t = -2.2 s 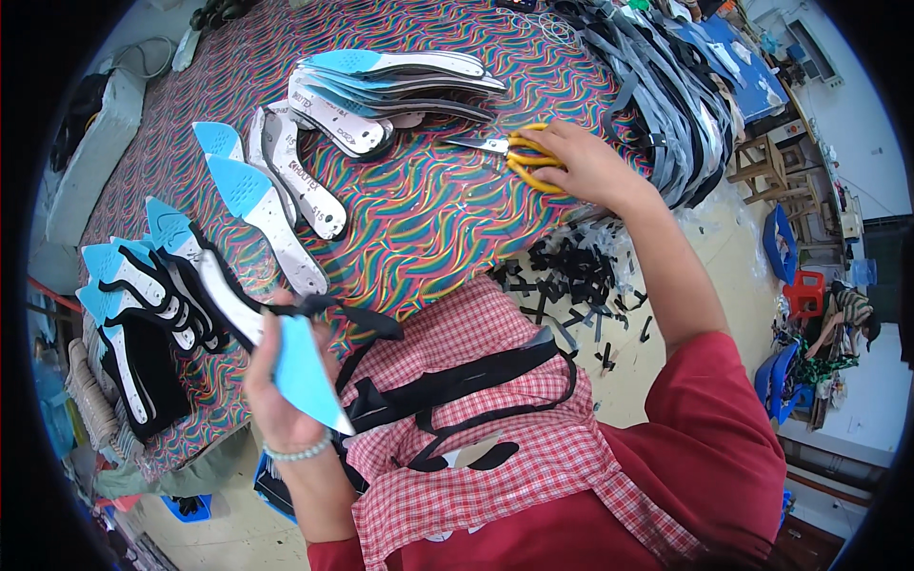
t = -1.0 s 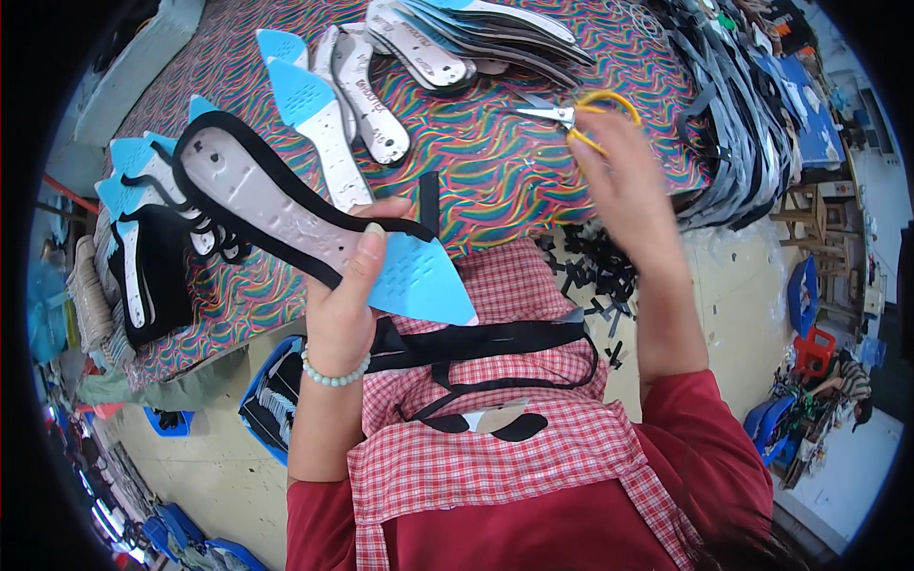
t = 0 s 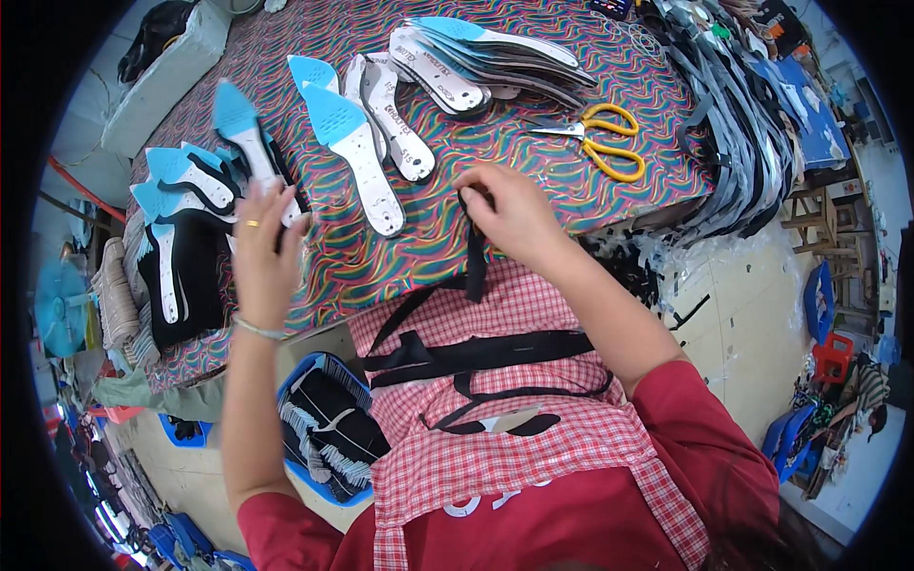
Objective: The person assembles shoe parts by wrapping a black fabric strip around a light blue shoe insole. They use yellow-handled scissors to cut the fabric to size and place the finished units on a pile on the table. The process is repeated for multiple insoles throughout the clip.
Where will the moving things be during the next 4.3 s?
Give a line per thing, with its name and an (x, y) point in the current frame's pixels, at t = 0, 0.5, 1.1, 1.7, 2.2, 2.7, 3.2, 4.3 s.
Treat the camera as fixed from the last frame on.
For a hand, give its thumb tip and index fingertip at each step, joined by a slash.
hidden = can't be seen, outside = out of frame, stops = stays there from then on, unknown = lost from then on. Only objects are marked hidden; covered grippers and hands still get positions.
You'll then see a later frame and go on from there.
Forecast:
blue-tipped white insole: (357, 154) (357, 154) (327, 137) (389, 233) (373, 270) (367, 278) (317, 295) (377, 240)
black fabric strip: (474, 264) (441, 233) (442, 239) (460, 301) (455, 278) (439, 278) (379, 280) (481, 277)
left hand: (303, 220)/(293, 186) (310, 193)/(314, 153) (313, 198)/(318, 149) (392, 240)/(383, 225) (384, 247)/(372, 213) (381, 257)/(369, 227) (287, 268)/(343, 204) (413, 259)/(441, 237)
right hand: (464, 190)/(462, 177) (383, 131)/(379, 124) (399, 144)/(388, 138) (453, 254)/(448, 250) (428, 239)/(425, 229) (415, 252)/(422, 237) (414, 274)/(412, 287) (446, 230)/(422, 193)

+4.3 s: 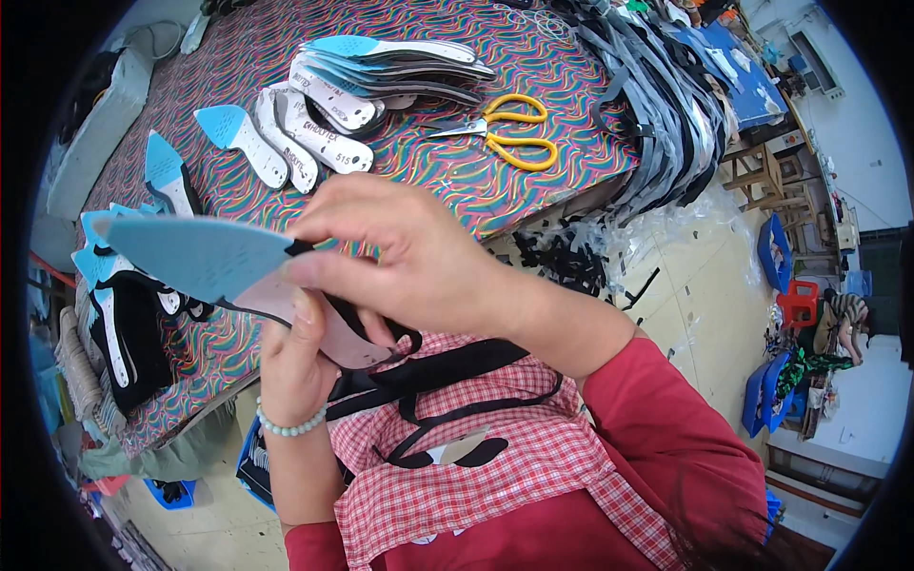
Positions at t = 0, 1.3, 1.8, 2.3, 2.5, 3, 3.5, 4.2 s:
yellow-handled scissors: (490, 131) (490, 131) (490, 131) (490, 131) (490, 131) (490, 131) (495, 128) (437, 339)
blue-tipped white insole: (264, 283) (297, 354) (278, 338) (301, 337) (292, 335) (281, 353) (192, 435) (298, 315)
black fabric strip: (350, 307) (353, 294) (357, 312) (321, 315) (332, 324) (318, 343) (255, 410) (348, 281)
left hand: (302, 295)/(331, 267) (336, 356)/(333, 320) (291, 314)/(285, 269) (243, 301)/(300, 290) (305, 313)/(336, 304) (281, 343)/(307, 314) (157, 401)/(168, 376) (288, 286)/(316, 270)
right hand: (320, 263)/(296, 228) (336, 337)/(308, 271) (318, 330)/(308, 308) (362, 340)/(364, 321) (354, 323)/(352, 310) (346, 372)/(334, 350) (508, 142)/(492, 112) (432, 389)/(408, 306)

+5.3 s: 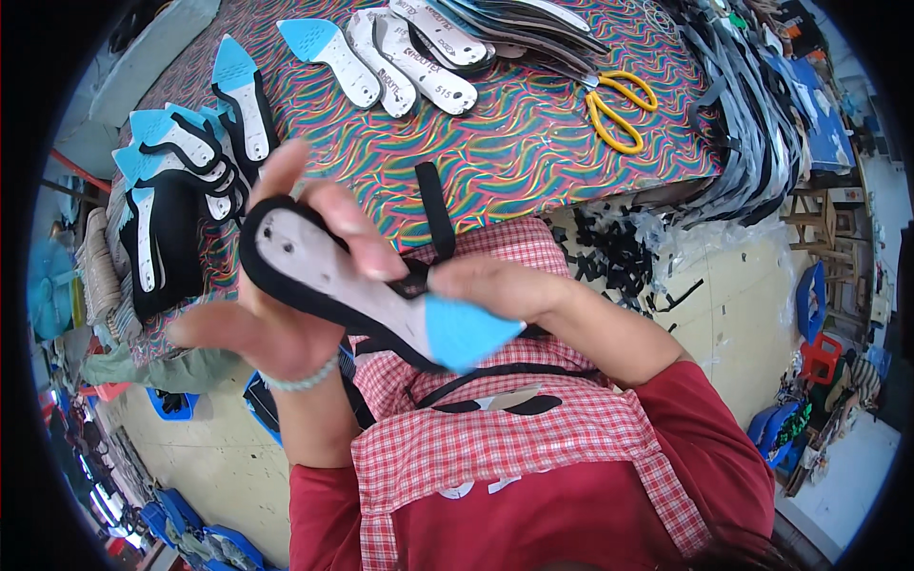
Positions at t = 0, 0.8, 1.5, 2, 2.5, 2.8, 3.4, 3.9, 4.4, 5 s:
blue-tipped white insole: (374, 297) (188, 139) stops
blue-tipped white insole: (334, 54) (334, 54) (334, 54) (326, 52) (289, 29) (273, 12) (384, 192) (369, 228) (370, 218) (329, 229)
black fabric strip: (436, 214) (443, 251) (569, 156) (481, 247) (479, 251) (479, 246) (502, 276) (468, 251) (453, 239) (402, 206)
left hand: (171, 328)/(305, 128) (444, 206)/(426, 158) (429, 291)/(432, 279) (346, 61)/(295, 70) (309, 35)/(298, 28) (289, 19)/(276, 19) (387, 233)/(353, 182) (368, 201)/(365, 174) (376, 203)/(363, 179) (327, 193)/(374, 146)
right hand: (429, 288)/(429, 319) (443, 104)/(446, 89) unknown

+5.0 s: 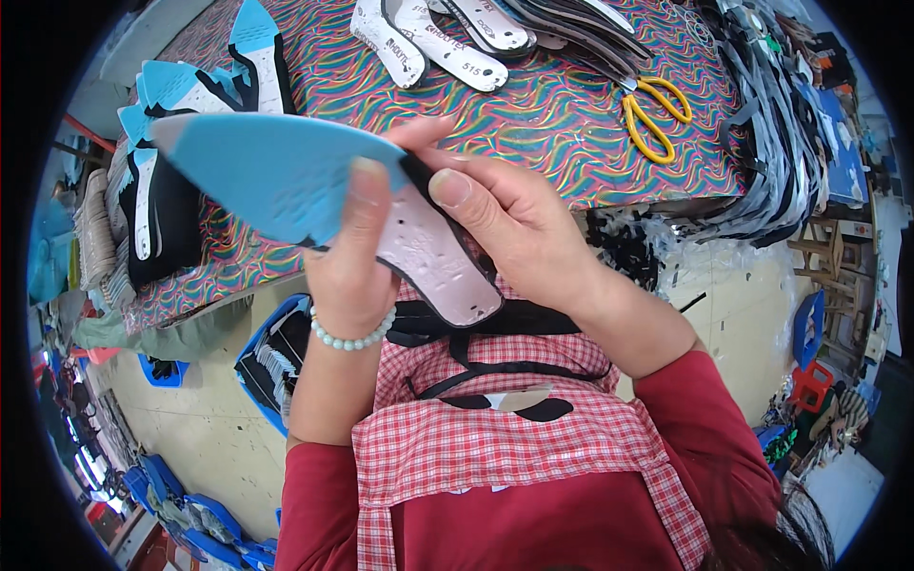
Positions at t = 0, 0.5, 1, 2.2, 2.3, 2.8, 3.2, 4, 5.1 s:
yellow-handled scissors: (634, 96) (634, 96) (634, 96) (634, 96) (634, 96) (634, 96) (634, 96) (634, 96) (552, 300)
blue-tipped white insole: (357, 211) (366, 156) (353, 157) (432, 233) (424, 233) (386, 220) (405, 223) (349, 236) (377, 208)
black fabric strip: (436, 193) (437, 161) (443, 213) (491, 190) (489, 173) (495, 208) (438, 216) (409, 230) (481, 165)
left hand: (357, 170)/(410, 123) (394, 118)/(416, 102) (391, 159)/(460, 166) (466, 250)/(472, 204) (470, 239)/(476, 199) (416, 174)/(424, 136) (369, 141)/(417, 159) (405, 230)/(438, 190) (388, 180)/(431, 167)
right hand: (437, 184)/(422, 195) (455, 222)/(467, 210) (458, 143)/(437, 115) (521, 240)/(499, 137) (550, 183)/(542, 113) (445, 215)/(452, 187) (471, 252)/(482, 232) (455, 260)/(433, 234) (534, 344)/(535, 245)

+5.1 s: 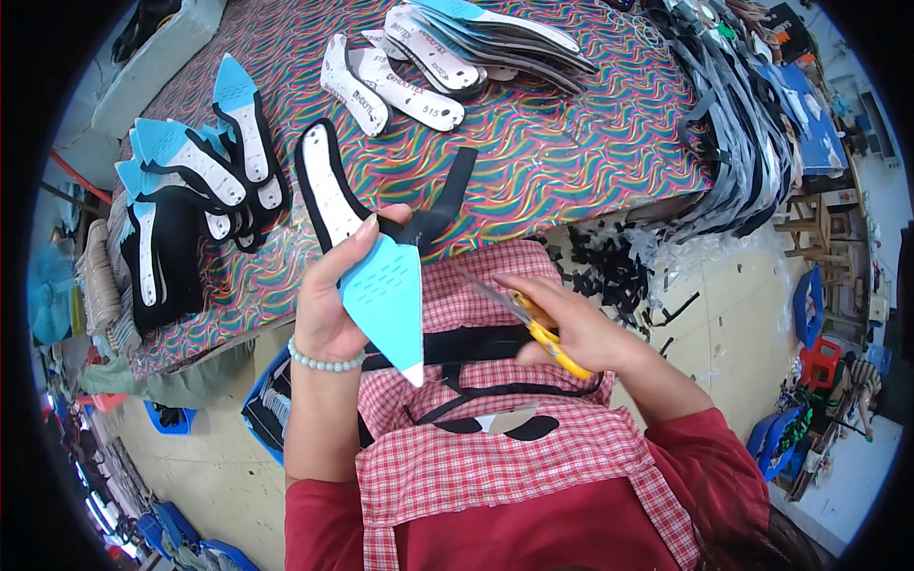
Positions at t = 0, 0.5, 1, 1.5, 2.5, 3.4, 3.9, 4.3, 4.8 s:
yellow-handled scissors: (528, 317) (552, 245) (586, 115) stops
blue-tipped white insole: (363, 250) (360, 241) (402, 264) (433, 324) hidden hidden (187, 146) stops
long black fabric strip: hidden hidden hidden hidden (403, 354) (412, 357) (424, 379) (434, 399) (450, 427)
clear plastic backing strip: hidden hidden hidden hidden hidden (420, 277) (783, 376) (626, 455) (569, 377)
left hand: (361, 223)/(398, 208) (373, 219)/(409, 208) (306, 233)/(348, 142) (359, 483)/(422, 344) (355, 366)/(372, 370) (376, 339)/(390, 319) unknown
right hand: (515, 361)/(505, 268) (536, 267)/(543, 195) (478, 260)/(489, 254) (438, 311)/(425, 292) (417, 354)/(412, 341) (399, 311)/(396, 298) (833, 410)/(828, 406) (763, 474)/(758, 479) (615, 232)/(591, 184)

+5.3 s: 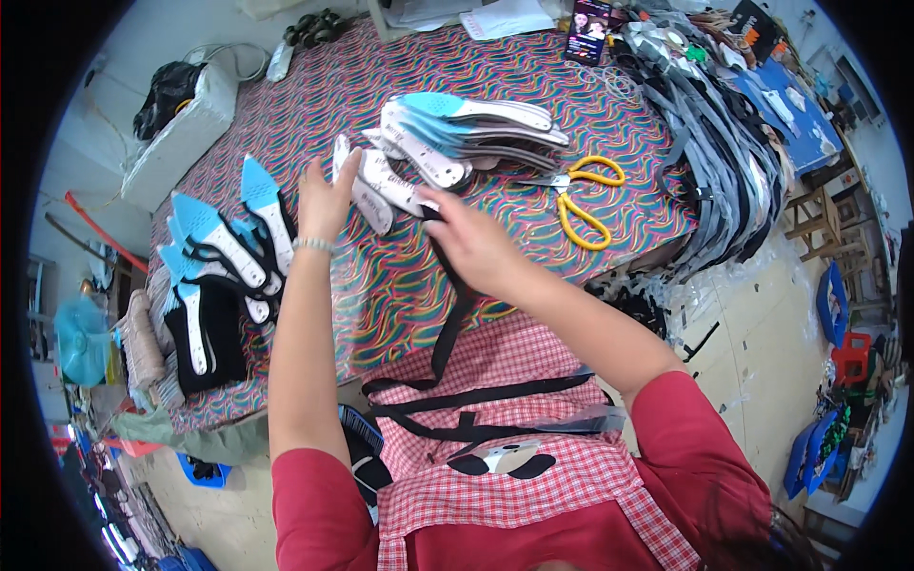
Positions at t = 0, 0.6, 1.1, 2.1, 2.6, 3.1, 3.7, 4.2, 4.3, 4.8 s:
blue-tipped white insole: (360, 193) (364, 316) (384, 346) (354, 338) (407, 283) (322, 318) (426, 322) (399, 348) stops
long black fabric strip: (450, 328) (439, 329) (446, 348) (403, 322) (458, 344) (416, 316) (447, 303) (459, 337) (455, 332) (426, 338)
left hand: (352, 157)/(316, 160) (368, 293)/(373, 272) (395, 334)/(393, 308) (325, 305)/(357, 258) (426, 296)/(448, 269) (305, 290)/(347, 296) (406, 348)/(394, 314) (406, 326)/(401, 291) (408, 323)/(402, 287) (385, 306)/(414, 301)
right hand: (429, 228)/(424, 203) (409, 300)/(397, 299) (422, 322)/(426, 310) (438, 354)/(445, 356) (440, 289)/(446, 268) (440, 323)/(430, 282) (473, 326)/(451, 294) (437, 337)/(434, 323) (430, 338)/(427, 323) (448, 356)/(455, 338)

